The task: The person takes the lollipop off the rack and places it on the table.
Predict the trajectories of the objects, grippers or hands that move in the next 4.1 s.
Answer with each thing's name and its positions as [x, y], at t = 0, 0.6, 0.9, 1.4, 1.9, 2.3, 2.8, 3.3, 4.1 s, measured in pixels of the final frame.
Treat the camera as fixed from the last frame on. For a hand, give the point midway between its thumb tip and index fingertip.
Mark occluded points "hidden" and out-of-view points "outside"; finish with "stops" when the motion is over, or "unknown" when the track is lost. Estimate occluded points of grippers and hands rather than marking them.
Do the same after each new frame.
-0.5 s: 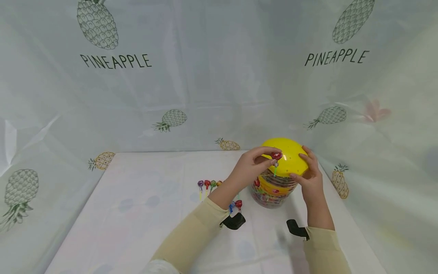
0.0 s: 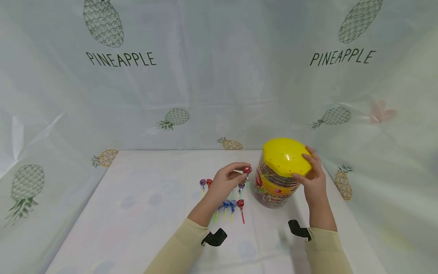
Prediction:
dark red lollipop with green stick: [247, 170] [211, 186] [200, 195] [196, 202] [199, 202] stops
left hand: [251, 172] [214, 189] [203, 198] [198, 206] [201, 206] [203, 206] [204, 206] [202, 206] [202, 203]

